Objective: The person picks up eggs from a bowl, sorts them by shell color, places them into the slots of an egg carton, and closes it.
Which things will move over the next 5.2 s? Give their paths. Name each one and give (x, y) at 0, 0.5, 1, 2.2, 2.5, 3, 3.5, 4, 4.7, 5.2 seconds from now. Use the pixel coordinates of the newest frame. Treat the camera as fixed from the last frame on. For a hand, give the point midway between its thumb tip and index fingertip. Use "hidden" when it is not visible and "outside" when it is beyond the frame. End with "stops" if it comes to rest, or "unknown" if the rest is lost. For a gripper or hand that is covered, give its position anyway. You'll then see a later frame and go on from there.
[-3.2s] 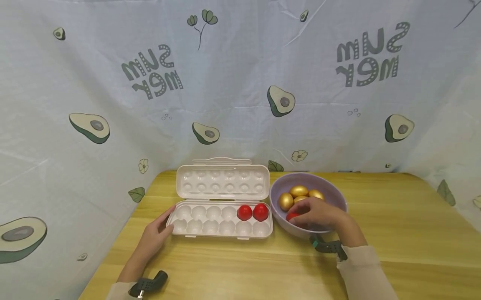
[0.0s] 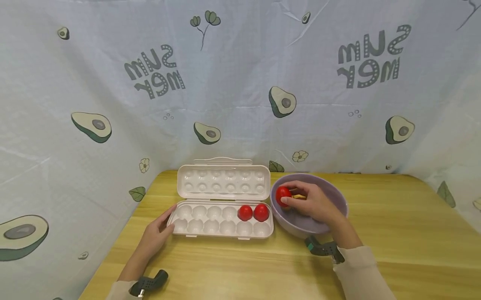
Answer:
red egg: (283, 196) (278, 195) (273, 194) (252, 194) (249, 193) (242, 190) (238, 193) (235, 195) stops
right hand: (291, 197) (286, 195) (281, 195) (258, 196) (255, 193) (250, 188) (245, 192) (242, 193) (237, 196) (238, 194)

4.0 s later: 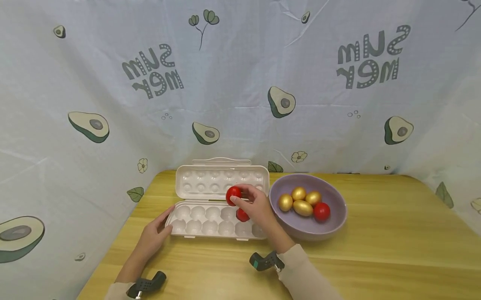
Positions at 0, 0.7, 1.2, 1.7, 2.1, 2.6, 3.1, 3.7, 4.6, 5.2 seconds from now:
red egg: (234, 196) (229, 198) (231, 196) (229, 200) (228, 204) (227, 208) (226, 211) stops
right hand: (241, 194) (235, 196) (237, 195) (235, 199) (233, 204) (232, 209) (231, 212) stops

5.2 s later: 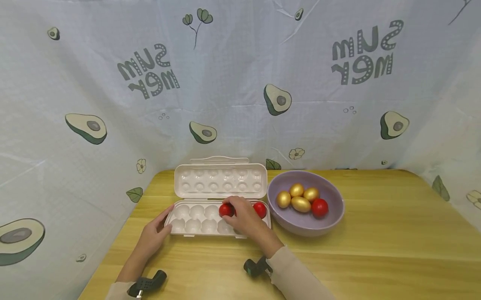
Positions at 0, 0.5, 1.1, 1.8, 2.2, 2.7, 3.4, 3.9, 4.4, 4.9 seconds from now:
right hand: (231, 211) (229, 211) (230, 209) (232, 201) (238, 192) (255, 182) (279, 176) (291, 173) (303, 176) (311, 181)

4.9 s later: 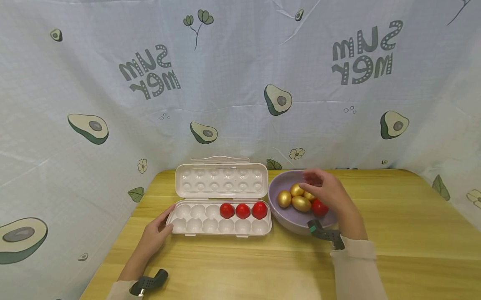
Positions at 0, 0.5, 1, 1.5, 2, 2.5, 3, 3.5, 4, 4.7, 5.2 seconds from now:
red egg: (319, 208) (319, 208) (319, 208) (318, 211) (314, 216) (308, 219) (298, 220) (290, 216) (286, 214) (284, 212) (282, 209)
right hand: (311, 181) (316, 190) (319, 196) (321, 202) (320, 207) (316, 212) (305, 218) (299, 218) (297, 218) (294, 216) (291, 216)

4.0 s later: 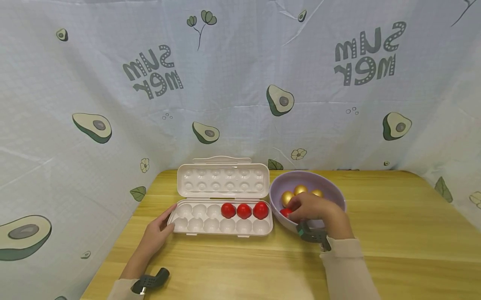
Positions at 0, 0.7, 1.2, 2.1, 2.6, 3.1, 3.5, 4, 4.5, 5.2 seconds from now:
red egg: (287, 214) (285, 212) (283, 210) (282, 206) (281, 203) (280, 200) (280, 198) (276, 195) (270, 193) (259, 188)
right hand: (298, 218) (295, 216) (293, 216) (291, 212) (289, 209) (288, 206) (287, 203) (283, 198) (276, 195) (265, 189)

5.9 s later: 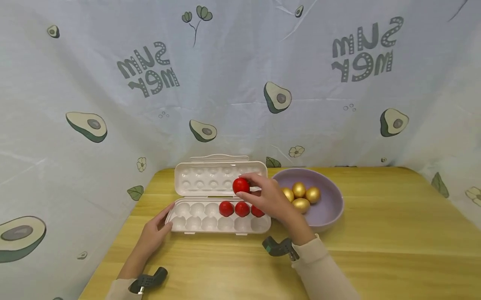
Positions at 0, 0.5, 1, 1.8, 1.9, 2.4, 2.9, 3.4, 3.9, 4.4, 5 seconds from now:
red egg: (240, 187) (231, 188) (219, 182) (211, 189) (213, 189) (218, 188) (213, 194) (211, 197) (210, 201) (208, 203) (208, 206)
right hand: (247, 188) (236, 189) (224, 181) (217, 188) (220, 189) (224, 188) (219, 193) (217, 197) (215, 202) (214, 204) (214, 207)

